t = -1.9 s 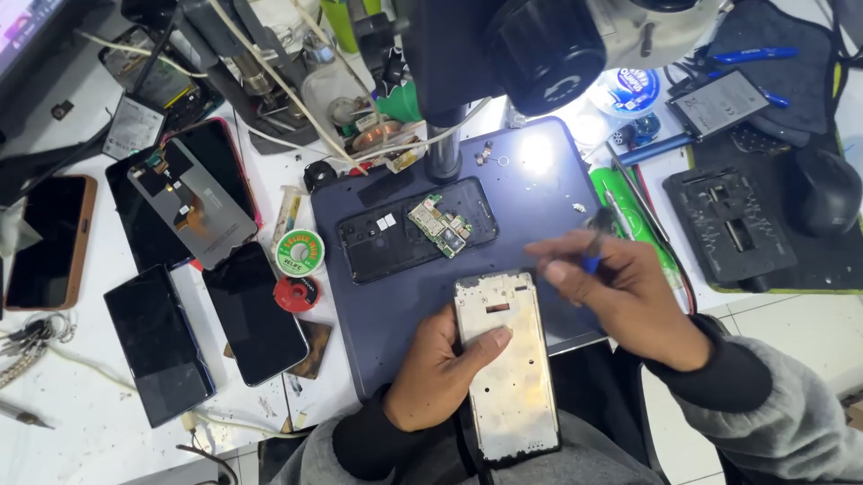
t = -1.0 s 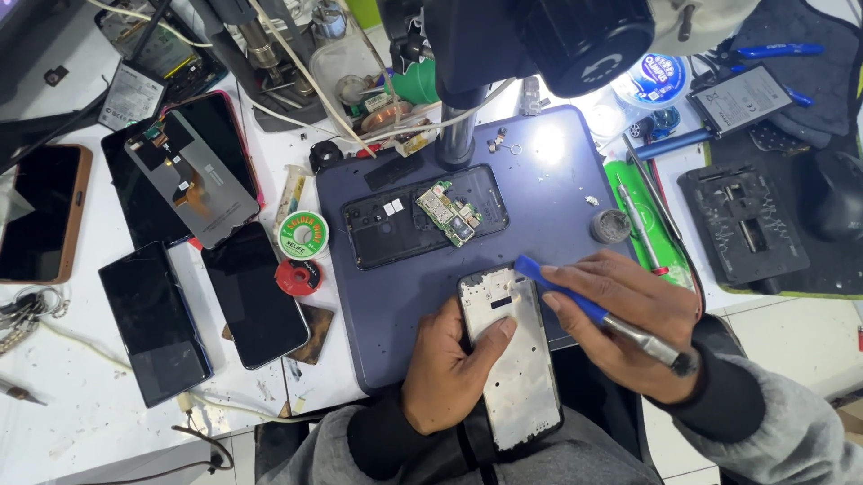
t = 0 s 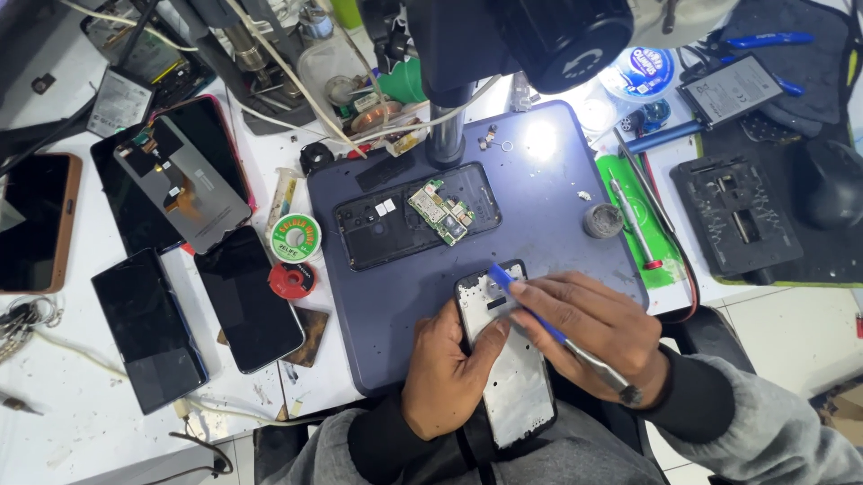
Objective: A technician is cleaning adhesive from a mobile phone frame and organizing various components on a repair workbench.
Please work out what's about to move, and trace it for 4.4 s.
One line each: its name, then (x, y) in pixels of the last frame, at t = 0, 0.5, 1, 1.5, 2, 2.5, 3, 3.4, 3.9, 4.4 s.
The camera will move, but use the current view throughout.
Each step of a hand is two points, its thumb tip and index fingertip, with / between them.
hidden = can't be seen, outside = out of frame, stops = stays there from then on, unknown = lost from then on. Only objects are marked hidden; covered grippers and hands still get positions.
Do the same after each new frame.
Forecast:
silver phone frame with black rim: (506, 356) (505, 355) (505, 353) (506, 352) (488, 292) (489, 291) (497, 301) stops
blue pry tool with brush end: (562, 335) (578, 331) (571, 336) (628, 309) (630, 310) (587, 319) (569, 333) stops
left hand: (505, 321)/(502, 298) (505, 321)/(505, 293) (505, 321)/(501, 302) (504, 320)/(502, 297) (480, 303)/(489, 299) (481, 306)/(488, 289) (494, 316)/(496, 292) (496, 317)/(498, 298) stops
right hand: (510, 317)/(515, 289) (531, 308)/(528, 288) (524, 318)/(518, 292) (570, 286)/(572, 270) (563, 286)/(563, 261) (540, 293)/(539, 272) (524, 304)/(519, 279) (521, 309)/(516, 281) stops

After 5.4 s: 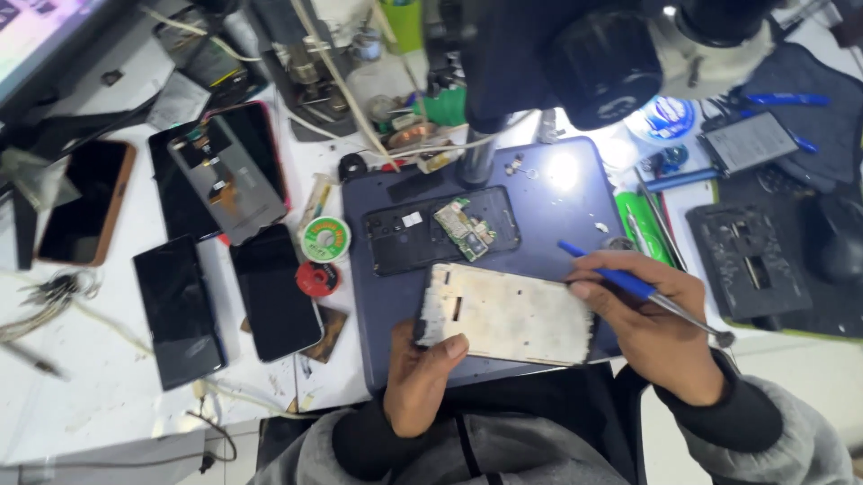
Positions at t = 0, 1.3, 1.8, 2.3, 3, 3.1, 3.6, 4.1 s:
blue pry tool with brush end: (646, 291) (683, 300) (684, 298) (666, 284) (655, 282) (655, 283) (654, 283) (649, 277)
left hand: (459, 341)/(430, 344) (472, 323)/(473, 315) (473, 329)/(469, 297) (469, 345)/(485, 316) (470, 347)/(471, 302) (471, 342)/(480, 308) (473, 342)/(471, 295) (487, 328)/(490, 303)
right hand: (575, 285)/(574, 265) (619, 291)/(622, 256) (613, 287)/(622, 255) (605, 274)/(610, 244) (594, 277)/(599, 242) (594, 277)/(601, 242) (591, 275)/(600, 241) (598, 259)/(599, 226)

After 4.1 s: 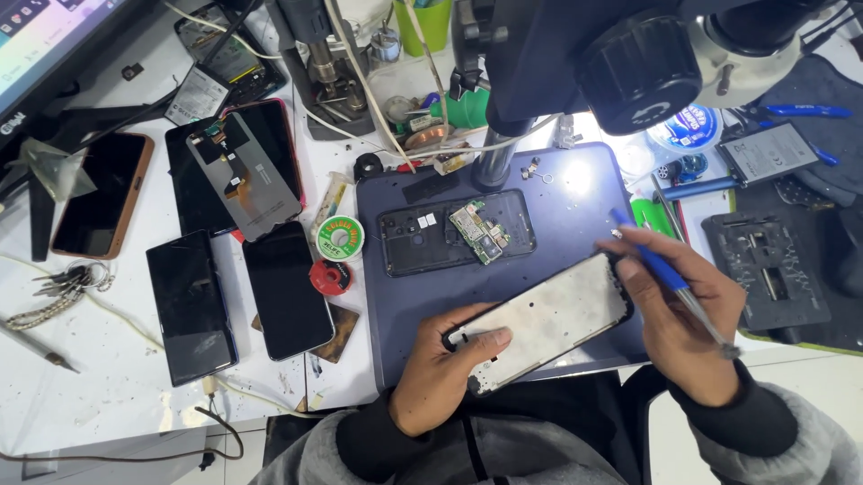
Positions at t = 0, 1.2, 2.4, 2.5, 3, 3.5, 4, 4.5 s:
silver phone frame with black rim: (538, 322) (525, 313) (522, 315) (521, 316) (528, 311) stops
blue pry tool with brush end: (674, 284) (592, 333) (607, 316) (609, 313) (571, 360) (546, 383) (587, 332) (586, 339)
left hand: (505, 330)/(506, 305) (508, 326)/(510, 294) (508, 329)/(510, 303) (508, 327)/(511, 302) (510, 334)/(514, 298) (507, 351)/(503, 294) (519, 332)/(515, 292) (518, 332)/(514, 295)
right hand: (622, 264)/(623, 231) (538, 319)/(539, 289) (559, 297)/(552, 270) (557, 294)/(552, 276) (517, 344)/(518, 311) (489, 368)/(493, 331) (537, 305)/(539, 282) (533, 321)/(531, 294)

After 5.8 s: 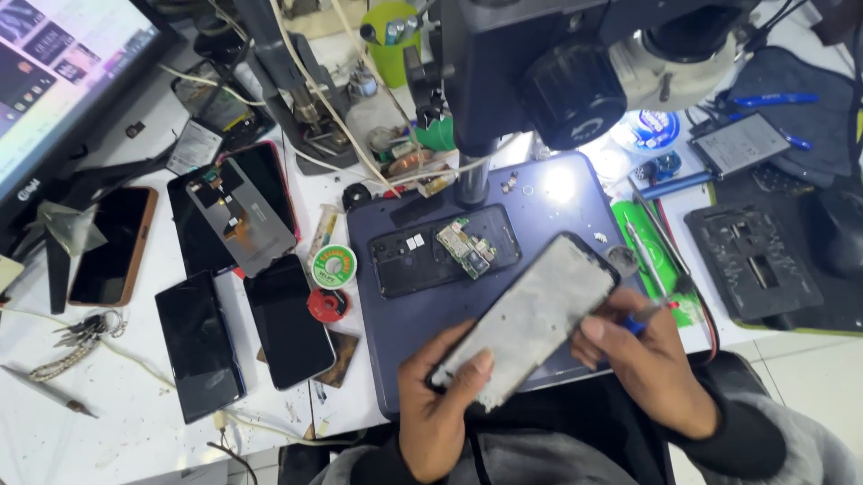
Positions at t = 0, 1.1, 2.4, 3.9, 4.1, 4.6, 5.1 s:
silver phone frame with black rim: (526, 323) (507, 335) (517, 342) (515, 316) stops
blue pry tool with brush end: (647, 314) (636, 314) (698, 291) (585, 354) (569, 367) (561, 357) (545, 380)
left hand: (485, 354)/(483, 325) (475, 334)/(480, 320) (471, 348)/(467, 324) (494, 338)/(496, 313) (496, 340)/(493, 311) (501, 345)/(495, 312) (499, 351)/(485, 314)
right hand: (586, 324)/(600, 336) (568, 314)/(559, 293) (627, 296)/(592, 295) (533, 346)/(526, 315) (521, 354)/(512, 322) (513, 347)/(510, 314) (501, 366)/(497, 330)

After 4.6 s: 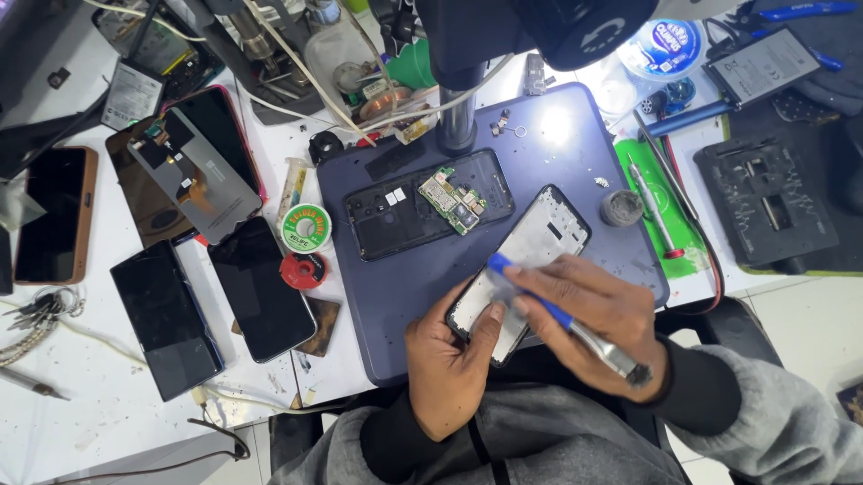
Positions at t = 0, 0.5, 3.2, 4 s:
blue pry tool with brush end: (568, 319) (550, 345) (534, 318) (552, 354)
left hand: (500, 307)/(492, 270) (498, 312)/(481, 272) (501, 324)/(501, 285) (498, 315)/(487, 278)
right hand: (514, 310)/(511, 274) (501, 330)/(496, 293) (517, 334)/(498, 304) (505, 342)/(496, 302)

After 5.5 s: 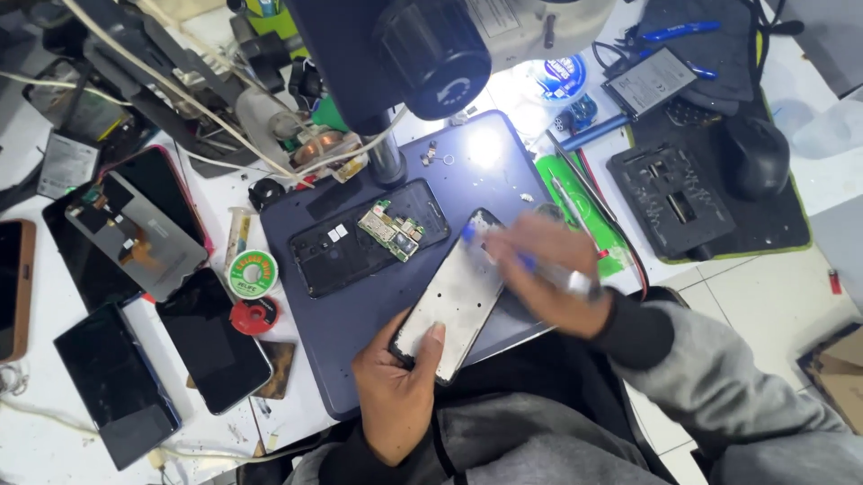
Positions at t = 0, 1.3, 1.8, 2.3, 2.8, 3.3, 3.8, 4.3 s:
silver phone frame with black rim: (453, 298) (473, 375) (465, 363) (467, 366) stops
blue pry tool with brush end: (531, 263) (551, 261) (527, 316) (512, 338) (521, 329) (505, 345) (509, 347) (501, 357)
left hand: (440, 327)/(437, 307) (465, 340)/(467, 306) (465, 339)/(454, 302) (466, 343)/(457, 305) (468, 345)/(461, 315) (468, 343)/(460, 309) (466, 344)/(455, 302) (464, 339)/(452, 297)
right hand: (491, 255)/(476, 236) (500, 254)/(494, 223) (469, 307)/(470, 287) (455, 328)/(456, 305) (466, 318)/(466, 297) (455, 333)/(456, 308) (452, 333)/(450, 308) (455, 333)/(448, 309)

